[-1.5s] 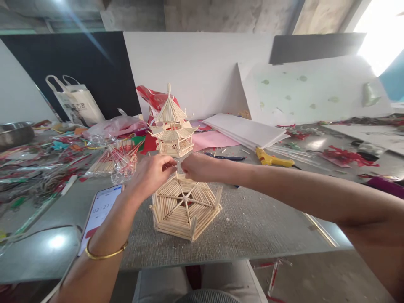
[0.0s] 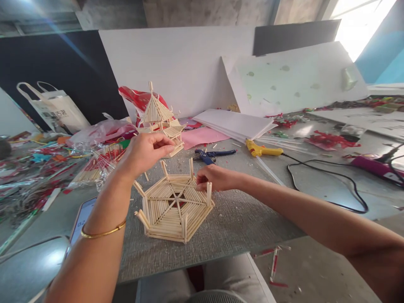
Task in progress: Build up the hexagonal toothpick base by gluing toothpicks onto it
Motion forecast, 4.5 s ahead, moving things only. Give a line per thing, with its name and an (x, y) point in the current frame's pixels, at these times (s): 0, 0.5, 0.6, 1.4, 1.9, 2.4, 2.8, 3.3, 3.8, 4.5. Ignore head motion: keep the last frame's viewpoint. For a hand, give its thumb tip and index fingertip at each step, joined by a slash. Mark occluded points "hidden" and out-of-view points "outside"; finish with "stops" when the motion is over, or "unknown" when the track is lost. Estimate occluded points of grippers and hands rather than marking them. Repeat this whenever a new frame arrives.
left hand: (174, 148)/(173, 147) (182, 142)/(183, 139) (182, 144)/(182, 141) (174, 149)/(175, 146) (173, 152)/(173, 148) (175, 154)/(175, 150) (175, 154)/(175, 151) (173, 153)/(174, 150) (170, 147)/(171, 143) (212, 172)/(212, 166)
right hand: (200, 190)/(202, 189) (207, 181)/(206, 185) (208, 180)/(207, 184) (201, 177)/(202, 181) (200, 177)/(202, 180) (199, 178)/(201, 180) (195, 177)/(200, 180) (195, 177)/(198, 180) (198, 179)/(201, 183) (225, 170)/(229, 174)

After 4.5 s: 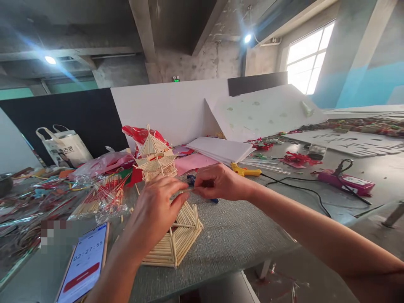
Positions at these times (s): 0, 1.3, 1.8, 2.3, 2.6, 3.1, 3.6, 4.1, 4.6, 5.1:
hexagonal toothpick base: (177, 234) (167, 231) (146, 208) stops
blue-handled cutting pliers: (194, 180) (194, 180) (194, 180) (196, 184) (198, 186) (226, 220) (207, 220) (205, 219) (205, 216) (210, 199)
short wooden stick: (190, 189) hidden (180, 260) (182, 226) (178, 218) (181, 209) (184, 201) (184, 200) (184, 199) hidden
right hand: (197, 191)/(201, 194) (195, 241)/(206, 232) (172, 211)/(184, 213) unknown

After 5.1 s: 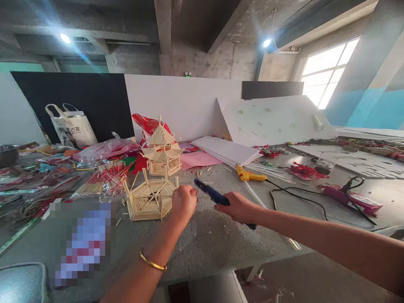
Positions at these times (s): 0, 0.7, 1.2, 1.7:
hexagonal toothpick base: (151, 198) (151, 198) (155, 197) (177, 205)
blue-handled cutting pliers: (218, 197) (205, 175) (210, 177) (210, 177)
short wooden stick: hidden hidden (130, 212) (161, 177)
left hand: (197, 192)/(199, 202) (192, 219)/(196, 225) (132, 202)/(133, 200) (172, 165)/(172, 166)
right hand: (217, 209)/(225, 212) (202, 183)/(209, 178) (176, 195)/(179, 192) (201, 201)/(202, 203)

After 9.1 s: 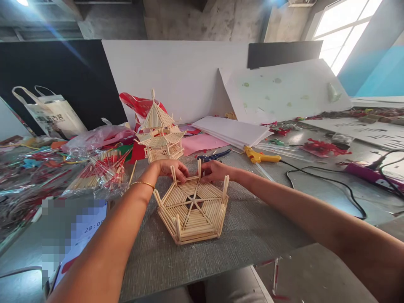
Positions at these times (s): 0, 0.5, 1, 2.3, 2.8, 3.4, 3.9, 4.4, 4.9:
short wooden stick: (192, 178) (192, 178) (192, 179) (192, 178) (193, 178) (191, 178) (191, 178) (187, 185) (180, 196)
left hand: (188, 180)/(188, 182) (189, 179)/(191, 180) (190, 177)/(192, 178) (186, 184)/(188, 180) (191, 179)/(190, 182) (190, 179)/(190, 181) (188, 177)/(190, 179) (183, 161)/(184, 162) (194, 140)/(188, 155)
right hand: (202, 183)/(199, 180) (200, 182)/(197, 179) (201, 184)/(197, 179) (202, 184)/(198, 179) (201, 182)/(199, 176) (200, 175)/(200, 162) (201, 178)/(197, 174) (200, 174)/(200, 176) (213, 135)/(204, 122)

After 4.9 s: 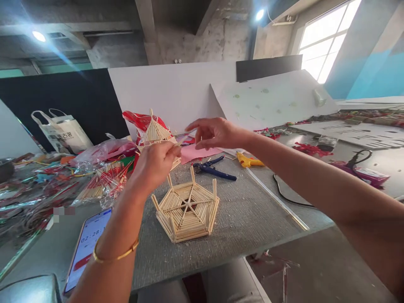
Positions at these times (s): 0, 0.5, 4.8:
blue-handled cutting pliers: (211, 168) (210, 168) (244, 239)
short wooden stick: (173, 197) (160, 211) hidden
left hand: (180, 150)/(178, 162) (163, 223)/(176, 242) unknown
right hand: (197, 145)/(191, 134) (211, 176)/(211, 168) (281, 269)/(270, 257)

